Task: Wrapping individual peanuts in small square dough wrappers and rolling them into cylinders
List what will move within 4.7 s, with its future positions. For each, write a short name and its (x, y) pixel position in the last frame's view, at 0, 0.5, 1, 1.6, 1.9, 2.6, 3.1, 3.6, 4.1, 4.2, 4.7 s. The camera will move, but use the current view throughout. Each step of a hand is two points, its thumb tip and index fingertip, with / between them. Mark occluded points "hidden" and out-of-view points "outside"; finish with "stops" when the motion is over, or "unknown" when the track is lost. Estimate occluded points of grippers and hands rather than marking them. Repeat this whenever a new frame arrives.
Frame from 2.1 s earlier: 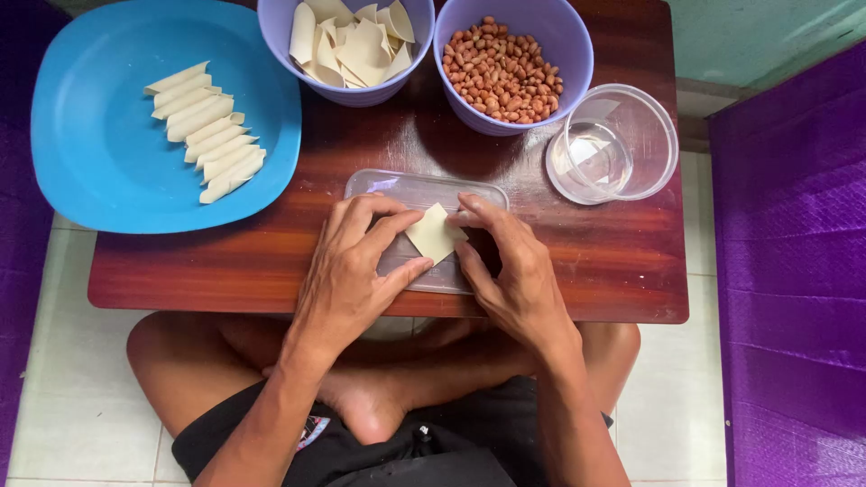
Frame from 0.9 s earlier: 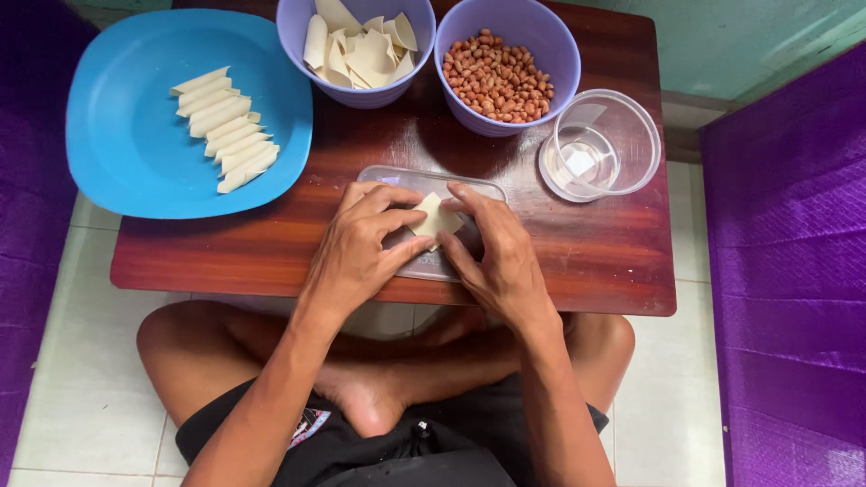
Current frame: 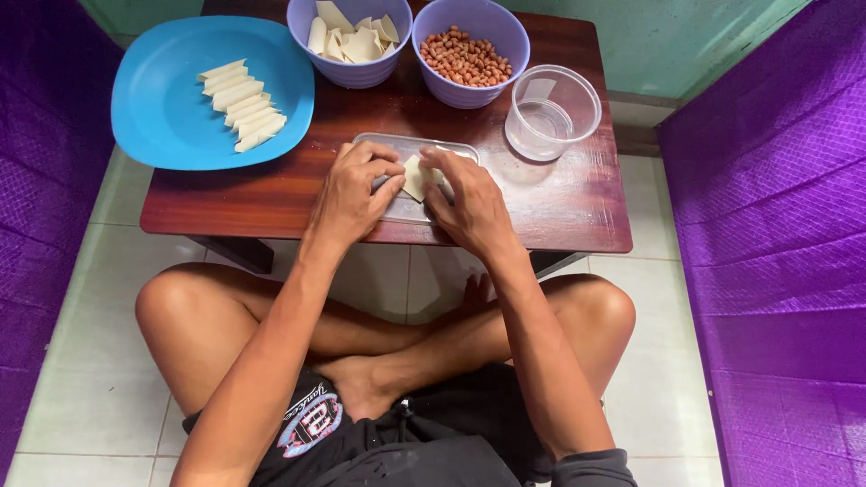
left hand: (404, 178)/(404, 174) (404, 164)/(402, 169) (428, 16)/(428, 26) (430, 11)/(435, 11) (431, 9)/(436, 11) (421, 123)/(421, 109) (415, 188)/(412, 176) (414, 178)/(413, 172) (412, 174)/(410, 173) (412, 183)/(411, 172) (410, 181)/(414, 173)
right hand: (427, 184)/(421, 153) (439, 165)/(442, 134) (465, 47)/(471, 53) (461, 62)/(457, 54) (456, 54)/(452, 35) (442, 165)/(442, 139) (428, 183)/(423, 138) (429, 181)/(432, 129) (424, 182)/(434, 126) (425, 181)/(435, 126) (425, 180)/(439, 121)

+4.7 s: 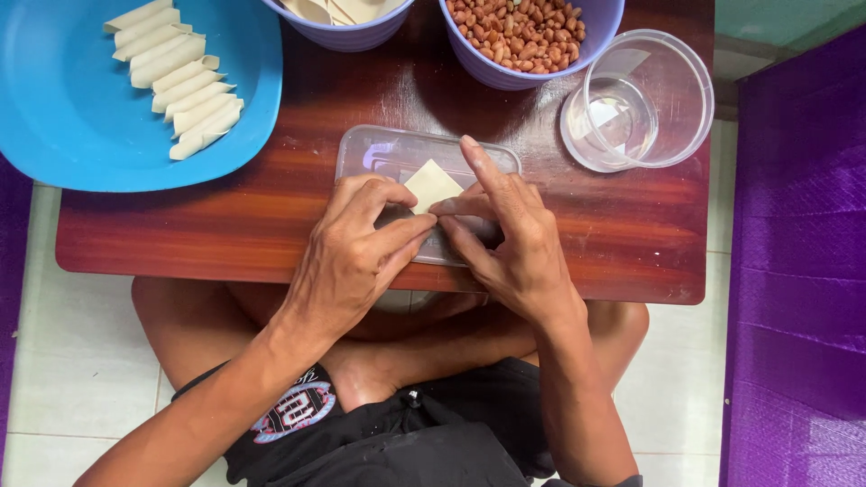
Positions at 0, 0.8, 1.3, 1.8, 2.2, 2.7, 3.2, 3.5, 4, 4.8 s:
left hand: (423, 225)/(429, 217) (434, 216)/(423, 215) (439, 212)/(423, 209) (442, 211)/(426, 209) (439, 203)/(427, 208) (429, 212)/(426, 205) (436, 204)/(423, 202) (435, 200)/(427, 194) (428, 209)/(424, 194) (429, 196)/(421, 187)
right hand: (444, 221)/(471, 144) (466, 203)/(493, 140) (455, 213)/(487, 144) (446, 212)/(461, 153) (442, 208)/(456, 147) (442, 207)/(459, 140) (460, 204)/(478, 139) (446, 205)/(462, 140) (444, 198)/(462, 129) (441, 194)/(456, 124)

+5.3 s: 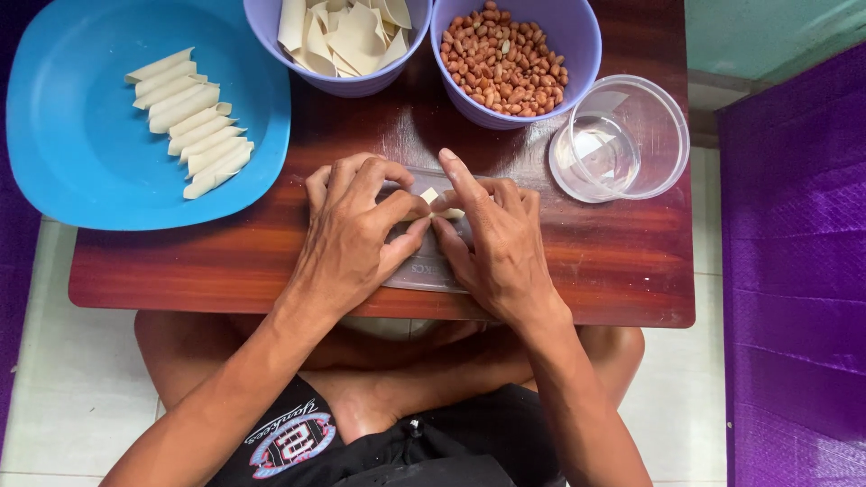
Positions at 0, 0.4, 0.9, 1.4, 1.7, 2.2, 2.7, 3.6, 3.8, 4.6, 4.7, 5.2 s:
square dough wrapper rolled into a cylinder: (434, 204) (428, 207) (427, 205) (420, 205) (429, 205) (411, 212) (426, 232) (437, 233) (438, 232) (544, 184) (559, 176) (562, 175)
left hand: (426, 224)/(417, 215) (424, 223)/(412, 208) (424, 215)/(413, 206) (419, 219)/(408, 196) (400, 235)/(408, 230) (412, 225)/(431, 231) (437, 222)/(436, 238) (442, 234)/(450, 231) (445, 236)/(448, 229) (554, 185)/(551, 186) (567, 177)/(564, 181) (564, 175)/(558, 194)
right hand: (438, 218)/(446, 156) (439, 218)/(446, 155) (438, 214)/(439, 158) (431, 209)/(437, 155) (439, 210)/(482, 159) (428, 238)/(483, 203) (461, 240)/(512, 175) (450, 243)/(511, 179) (451, 243)/(510, 178) (592, 197)/(632, 169) (588, 199)/(625, 169) (571, 192)/(606, 181)

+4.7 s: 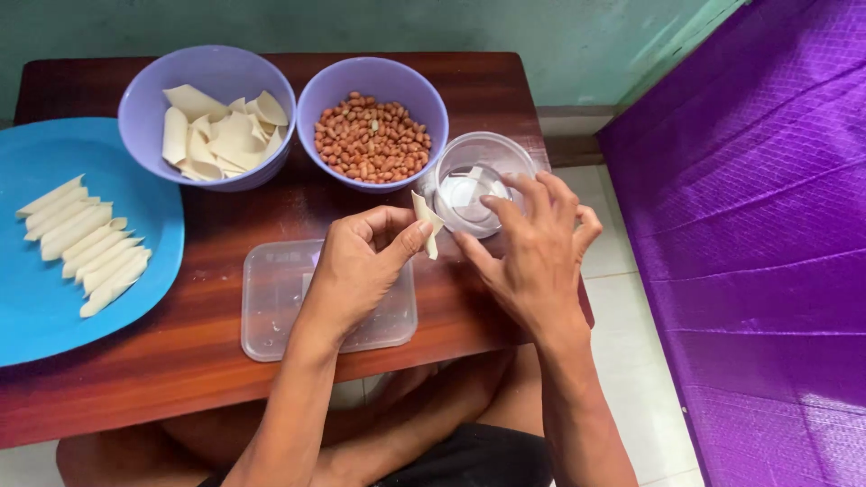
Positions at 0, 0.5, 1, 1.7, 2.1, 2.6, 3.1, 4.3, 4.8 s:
square dough wrapper rolled into a cylinder: (426, 223) (431, 221) (426, 222) (429, 237) (419, 249) (405, 251) (360, 282) (250, 322) (1, 268)
left hand: (431, 223)/(434, 226) (431, 221)/(433, 237) (425, 222)/(429, 238) (433, 233)/(433, 243) (428, 244)/(428, 256) (408, 244)/(412, 258) (354, 276)/(365, 285) (283, 334)/(251, 324) (8, 281)/(19, 270)
right hand: (462, 236)/(484, 206) (450, 232)/(478, 217) (448, 243)/(476, 203) (461, 267)/(455, 241) (444, 272)/(428, 252) (444, 285)/(423, 272) (405, 293)/(411, 298) (270, 352)/(293, 283) (42, 277)/outside

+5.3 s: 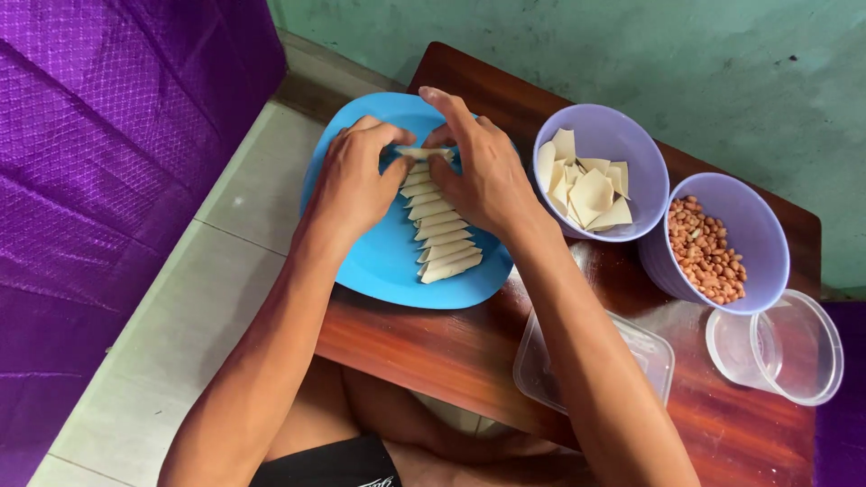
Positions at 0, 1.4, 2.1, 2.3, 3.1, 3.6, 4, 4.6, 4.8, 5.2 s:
left hand: (406, 157)/(413, 138) (401, 157)/(412, 161) (398, 152)/(412, 150) (397, 151)/(410, 148) (400, 152)/(416, 147) (399, 149)/(415, 149) (398, 150)/(414, 147) (387, 146)/(412, 138) (365, 142)/(395, 126) (394, 211)/(413, 193)
right hand: (435, 161)/(423, 92) (436, 149)/(415, 105) (447, 154)/(417, 104) (446, 154)/(415, 105) (445, 155)/(415, 106) (457, 146)/(430, 92) (454, 148)/(424, 100) (455, 150)/(424, 99) (488, 155)/(440, 86) (602, 239)/(578, 189)

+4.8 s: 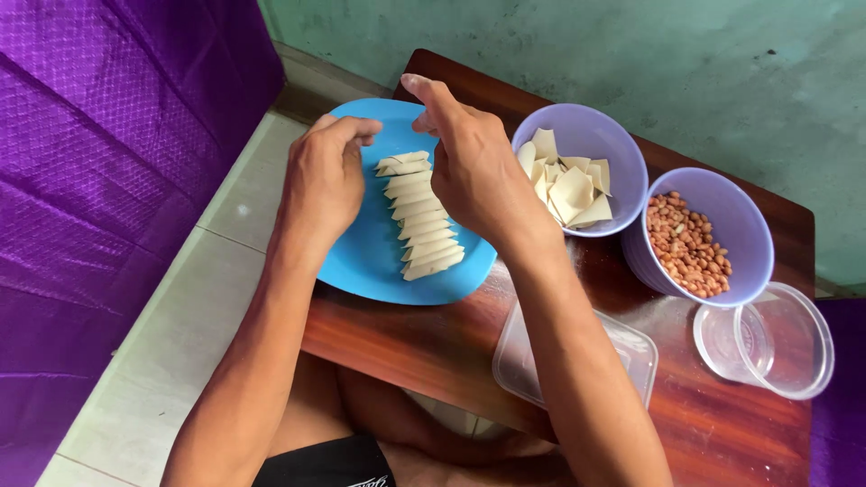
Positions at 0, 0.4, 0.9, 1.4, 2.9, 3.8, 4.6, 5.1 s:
square dough wrapper rolled into a cylinder: (403, 158) (403, 158) (403, 158) (399, 154) (429, 168) stops
square dough wrapper: hidden hidden hidden hidden hidden (692, 291) (664, 329) (643, 326)
rolled dough cylinder: (405, 169) (405, 169) (405, 169) (407, 163) (429, 178) stops
left hand: (348, 142)/(378, 126) (372, 204)/(391, 187) (377, 178)/(394, 157) (379, 169)/(394, 127) (572, 185)/(593, 187) (697, 252)/(721, 238) (680, 311)/(693, 273) (676, 310)/(695, 273)
right hand: (463, 150)/(411, 85) (567, 225)/(538, 176) (504, 218)/(466, 172) (439, 163)/(405, 120) (658, 221)/(651, 235) (702, 282)/(752, 242) (700, 303)/(729, 274) (661, 316)/(716, 285)

